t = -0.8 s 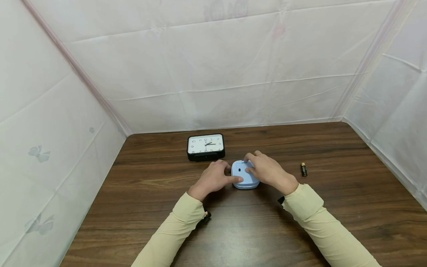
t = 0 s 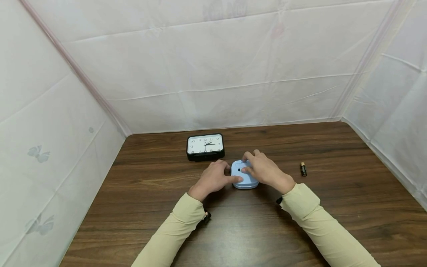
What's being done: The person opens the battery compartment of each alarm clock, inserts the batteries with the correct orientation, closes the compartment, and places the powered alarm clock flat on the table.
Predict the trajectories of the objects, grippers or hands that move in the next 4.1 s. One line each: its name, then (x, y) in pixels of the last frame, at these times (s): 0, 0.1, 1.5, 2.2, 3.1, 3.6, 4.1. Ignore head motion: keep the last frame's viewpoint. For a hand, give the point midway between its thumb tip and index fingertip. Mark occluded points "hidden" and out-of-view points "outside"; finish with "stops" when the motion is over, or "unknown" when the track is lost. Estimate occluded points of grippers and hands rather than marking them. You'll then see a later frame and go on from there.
light blue battery cover: (243, 165) (243, 165) (253, 157) (263, 164) (263, 167) stops
right hand: (238, 166) (238, 167) (250, 157) (262, 161) (262, 164) (279, 157) unknown

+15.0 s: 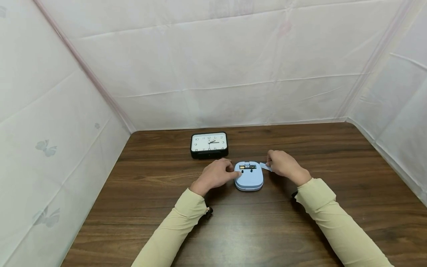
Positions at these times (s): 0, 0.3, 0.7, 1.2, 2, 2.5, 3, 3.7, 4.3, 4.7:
light blue battery cover: (266, 167) (265, 162) (259, 158) (248, 164) stops
right hand: (265, 164) (264, 159) (257, 155) (245, 161) (242, 163) stops

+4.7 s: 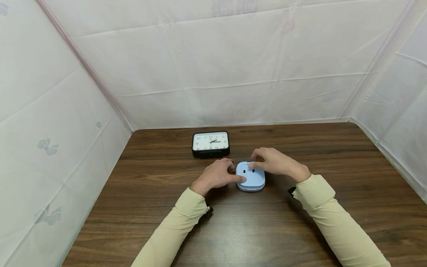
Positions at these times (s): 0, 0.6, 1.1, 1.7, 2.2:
light blue alarm clock: (250, 177) (250, 175) (248, 170) stops

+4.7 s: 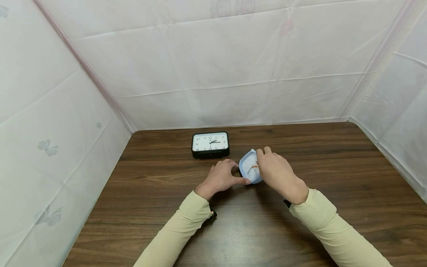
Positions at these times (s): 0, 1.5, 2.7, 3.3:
light blue alarm clock: (251, 168) (255, 170) (259, 156) (260, 147)
left hand: (239, 175) (238, 173) (243, 159) (245, 151)
right hand: (255, 162) (261, 169) (265, 154) (266, 146)

